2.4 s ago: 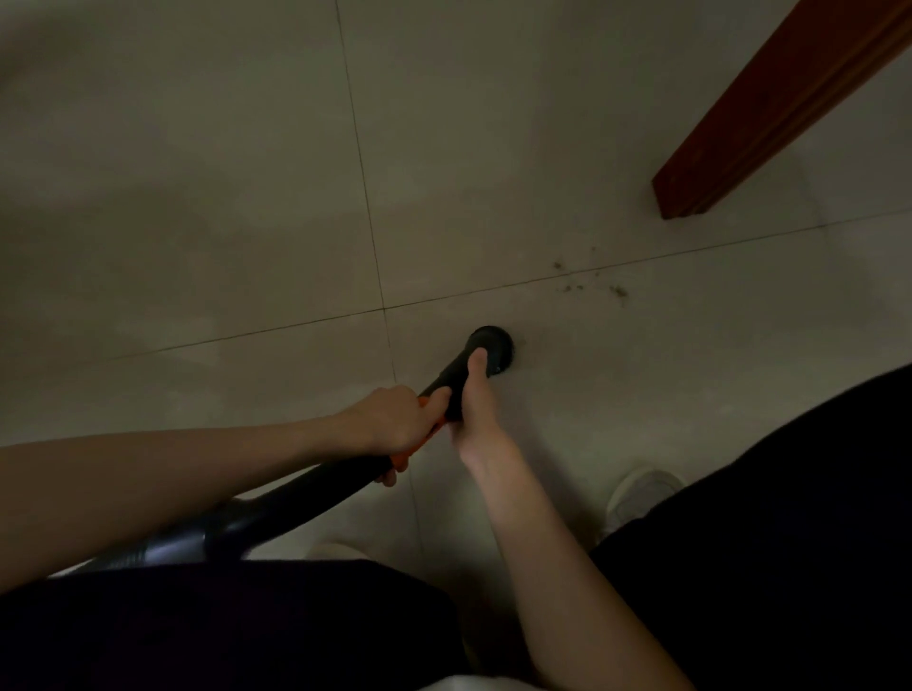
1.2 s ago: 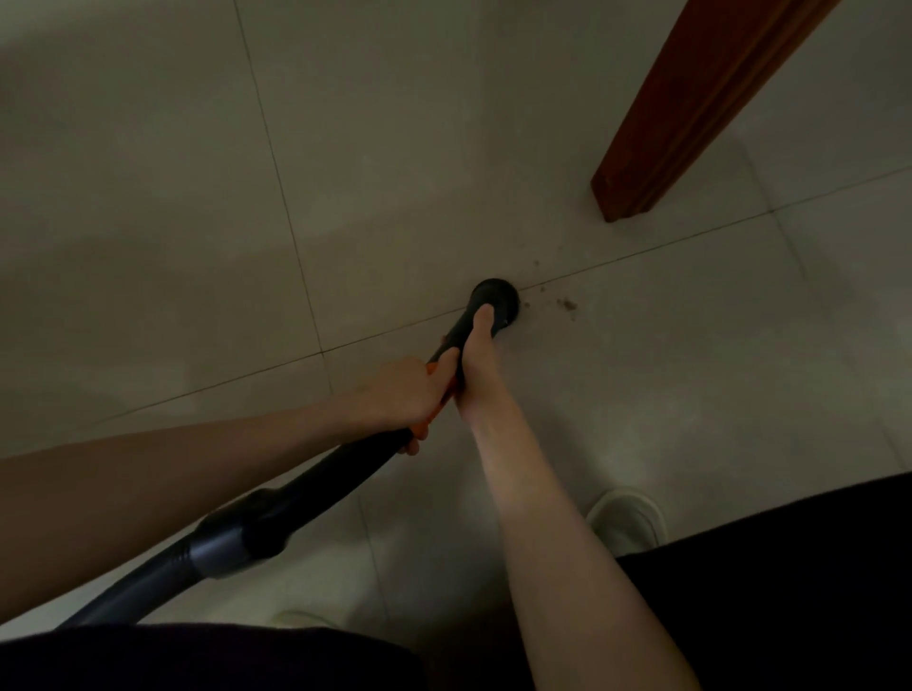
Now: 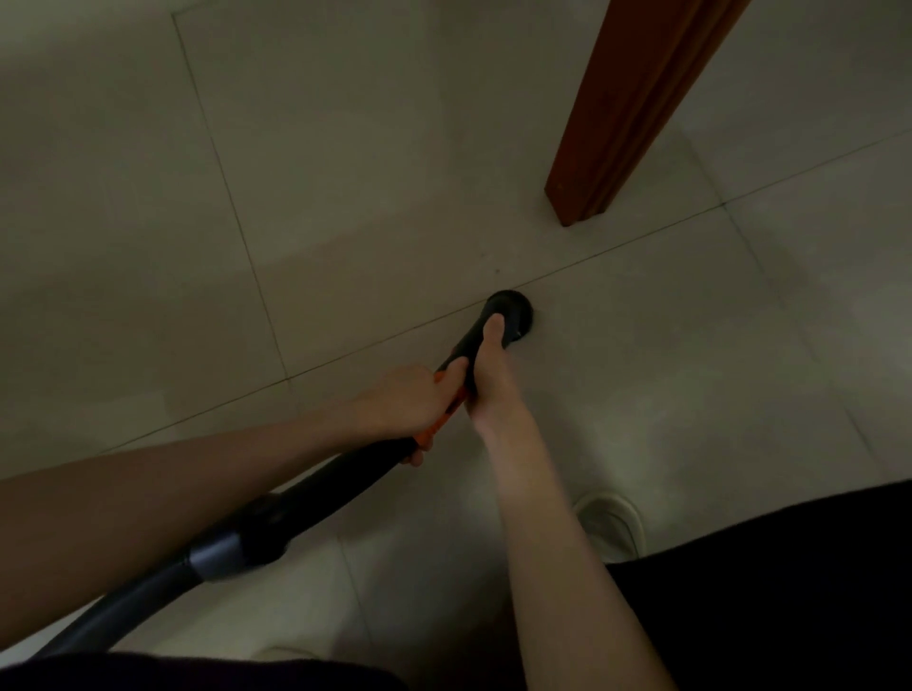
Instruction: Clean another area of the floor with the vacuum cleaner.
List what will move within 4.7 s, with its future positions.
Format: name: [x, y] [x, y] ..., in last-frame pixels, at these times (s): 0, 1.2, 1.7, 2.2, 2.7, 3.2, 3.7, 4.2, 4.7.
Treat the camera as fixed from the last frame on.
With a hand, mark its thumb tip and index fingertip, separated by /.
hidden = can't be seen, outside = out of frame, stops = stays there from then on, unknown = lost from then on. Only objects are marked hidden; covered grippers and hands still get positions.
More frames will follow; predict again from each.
black vacuum hose with orange collar and brush nozzle: [443, 403] [514, 313] [578, 305] [469, 374] [399, 456] [383, 478] [353, 416] [184, 366] outside
left hand: [470, 358]/[440, 421] [512, 289]/[493, 353] [555, 317]/[527, 357] [479, 358]/[458, 389] [407, 421]/[394, 454] [392, 455]/[364, 495] [354, 390]/[347, 425] [158, 397]/[188, 413] outside
right hand: [486, 318]/[466, 341] [549, 235]/[522, 260] unknown

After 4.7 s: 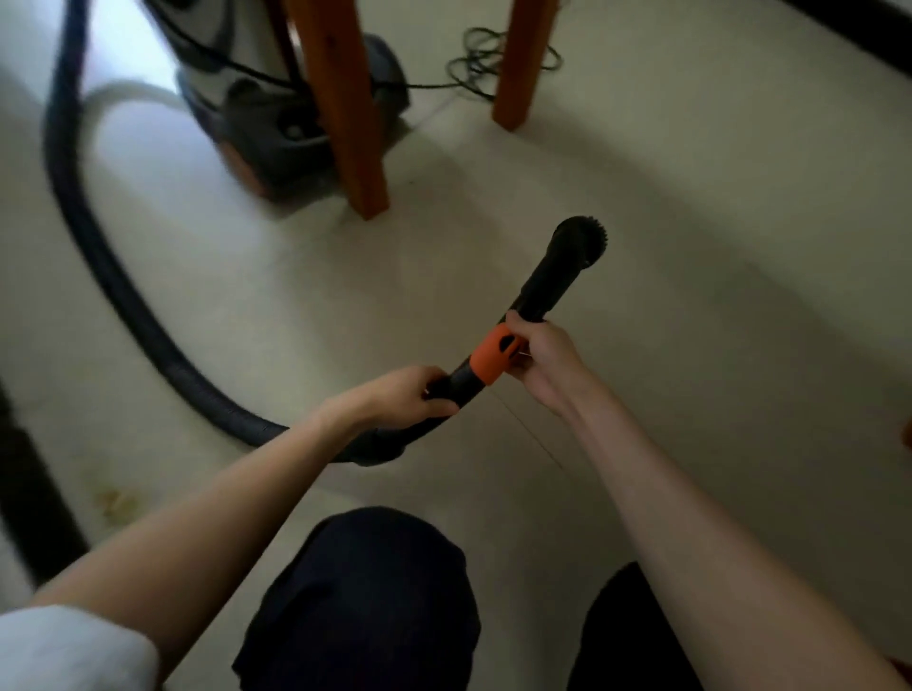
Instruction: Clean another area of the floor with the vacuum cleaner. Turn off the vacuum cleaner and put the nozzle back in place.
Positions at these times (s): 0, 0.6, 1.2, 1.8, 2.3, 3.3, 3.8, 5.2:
black vacuum hose with orange collar and brush nozzle: [496, 353] [60, 134] hidden hidden hidden outside outside outside
left hand: [456, 403]/[452, 392] outside/[46, 292] unknown
right hand: [502, 316]/[501, 322] outside/[40, 108] unknown

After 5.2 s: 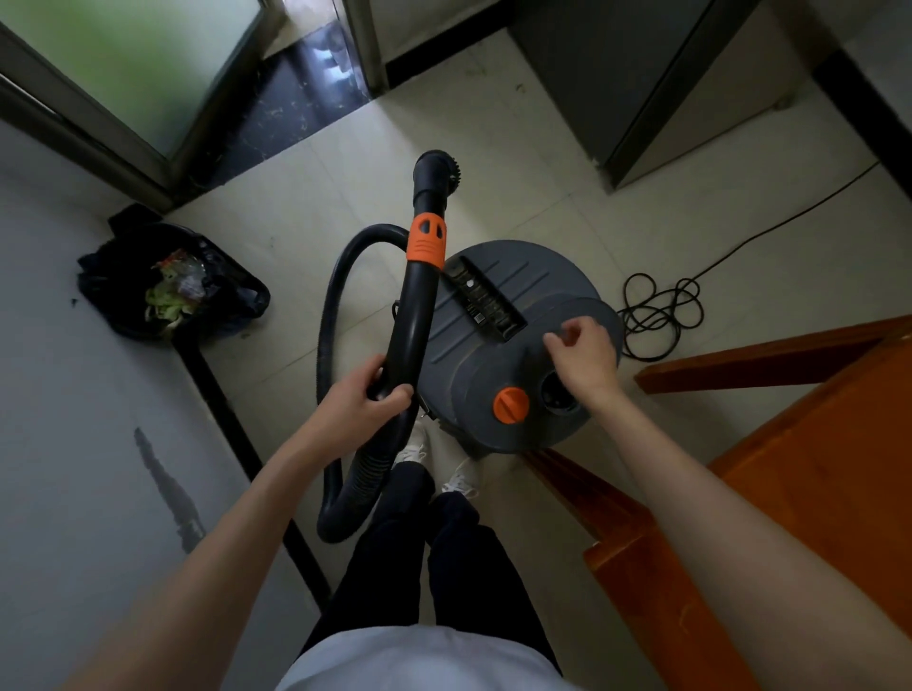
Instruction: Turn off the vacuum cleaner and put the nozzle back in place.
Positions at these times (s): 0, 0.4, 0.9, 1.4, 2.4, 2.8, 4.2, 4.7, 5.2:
black vacuum hose with orange collar and brush nozzle: [426, 241] [429, 22] outside [431, 88] [427, 160] [439, 173] [308, 149] stops
grey canister vacuum cleaner with orange knobs: [516, 345] [516, 345] [516, 345] [516, 345] [516, 345] [516, 345] [471, 298] [415, 240] [409, 228]
left hand: [412, 384]/[414, 372] [421, 232]/[428, 207] [371, 271]/[347, 215] [371, 258]/[378, 216] [416, 271]/[415, 255] [419, 267]/[423, 255] [425, 230]/[430, 217] [351, 205]/[345, 181] [350, 199]/[342, 177]
right hand: [548, 330]/[562, 322] [369, 381]/[374, 352] [397, 164]/[390, 163] [434, 174]/[450, 182] [416, 257]/[453, 221] [419, 254]/[458, 223] [435, 260]/[452, 234] [375, 229]/[393, 193] [387, 226]/[401, 189]

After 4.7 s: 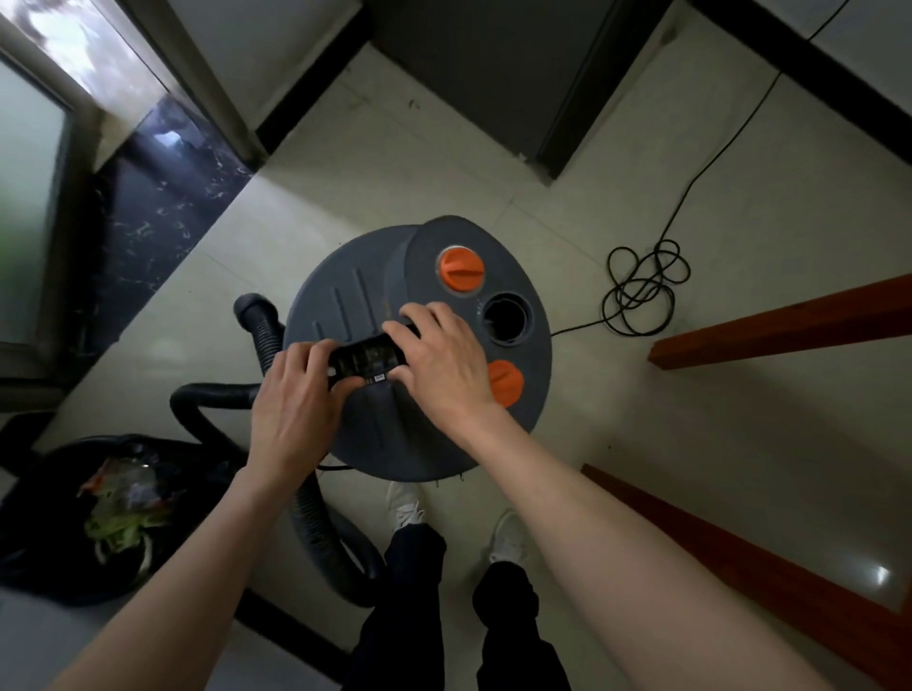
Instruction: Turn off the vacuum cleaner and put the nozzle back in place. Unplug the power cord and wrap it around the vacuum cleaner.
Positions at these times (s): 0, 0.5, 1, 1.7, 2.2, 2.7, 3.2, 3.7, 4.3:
grey canister vacuum cleaner with orange knobs: [413, 349] [393, 335] [353, 396] stops
black power cord with plug: [646, 282] [646, 282] [646, 282] [646, 282] [646, 282] [646, 282] [646, 282] [646, 282] outside
left hand: [351, 378]/[328, 350] [352, 377]/[325, 348] [624, 418]/[598, 347] outside/[811, 90] outside outside outside outside outside
right hand: [398, 396]/[400, 342] [422, 398]/[416, 340] [739, 425]/[745, 354] outside outside outside outside outside outside

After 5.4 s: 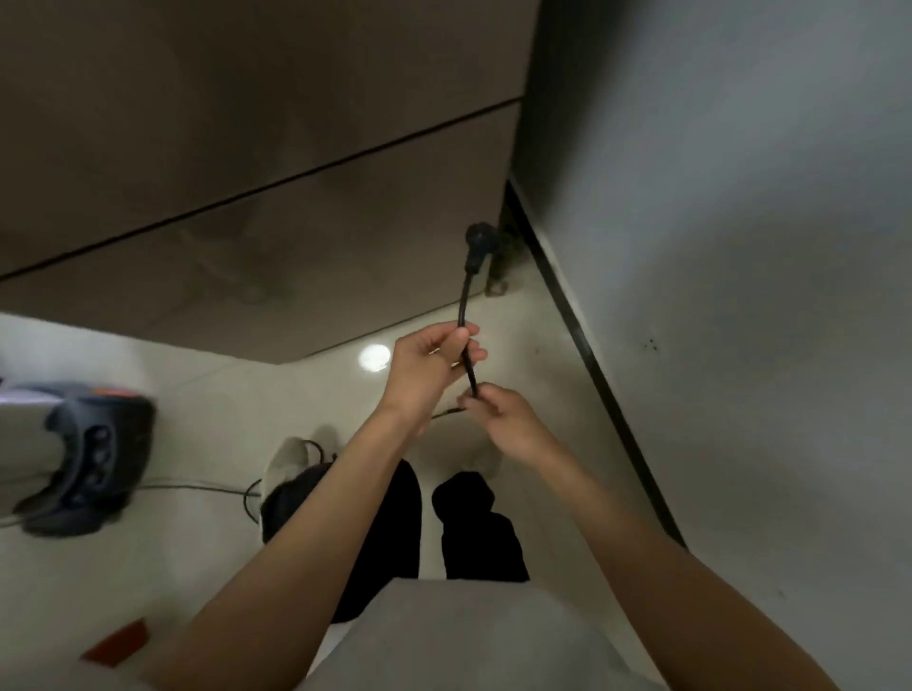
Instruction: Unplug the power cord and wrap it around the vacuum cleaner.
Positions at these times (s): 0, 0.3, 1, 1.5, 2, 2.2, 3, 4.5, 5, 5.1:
black power cord with plug: [465, 342] [292, 399] outside outside outside outside hidden hidden hidden hidden
left hand: [462, 333]/[479, 333] [226, 402]/[248, 412] outside outside outside outside unknown
right hand: [462, 402]/[456, 410] [339, 410]/[332, 422] outside outside outside unknown

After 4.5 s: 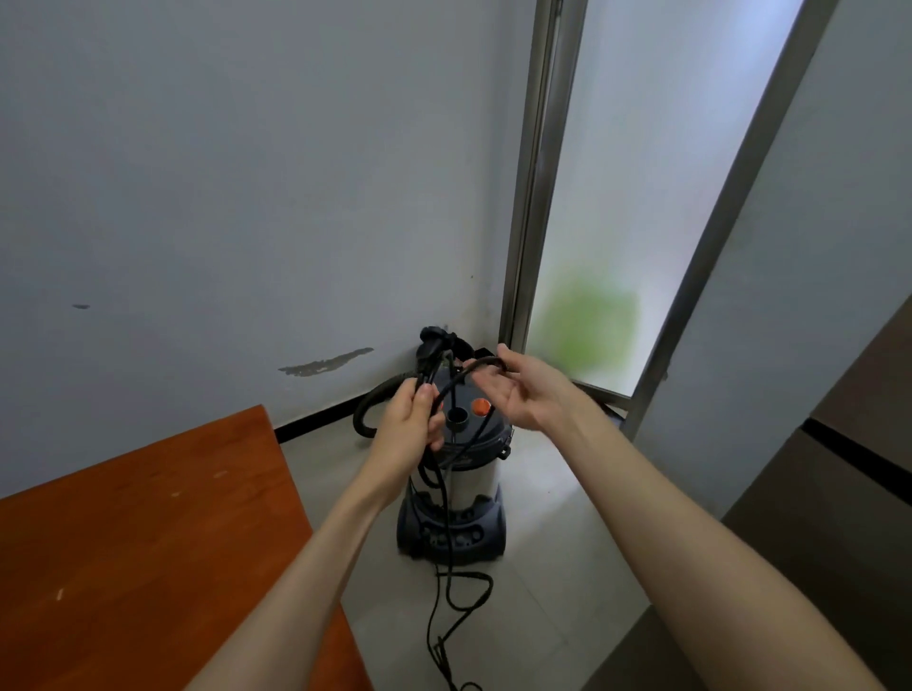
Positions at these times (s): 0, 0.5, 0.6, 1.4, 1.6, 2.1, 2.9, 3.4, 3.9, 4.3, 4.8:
black power cord with plug: [442, 413] [404, 352] [384, 334] [382, 341] [367, 376] [424, 450] [413, 474] [404, 476] [338, 459] [304, 458] [332, 424]
left hand: [428, 383]/[439, 400] [375, 293]/[389, 309] [353, 283]/[376, 291] [351, 255]/[367, 269] [350, 292]/[363, 311] [406, 405]/[419, 413] [407, 428]/[420, 431] [398, 419]/[408, 430] [305, 413]/[319, 420] [252, 399]/[268, 405] [295, 370]/[307, 375]
right hand: [489, 346]/[479, 362] [440, 449]/[424, 464] [451, 433]/[442, 451] [495, 527]/[496, 549] [510, 488]/[512, 517] [482, 390]/[471, 390] [466, 479]/[464, 489] [423, 479]/[422, 501] [560, 465]/[568, 467] [578, 492]/[566, 493] [419, 513]/[415, 517]

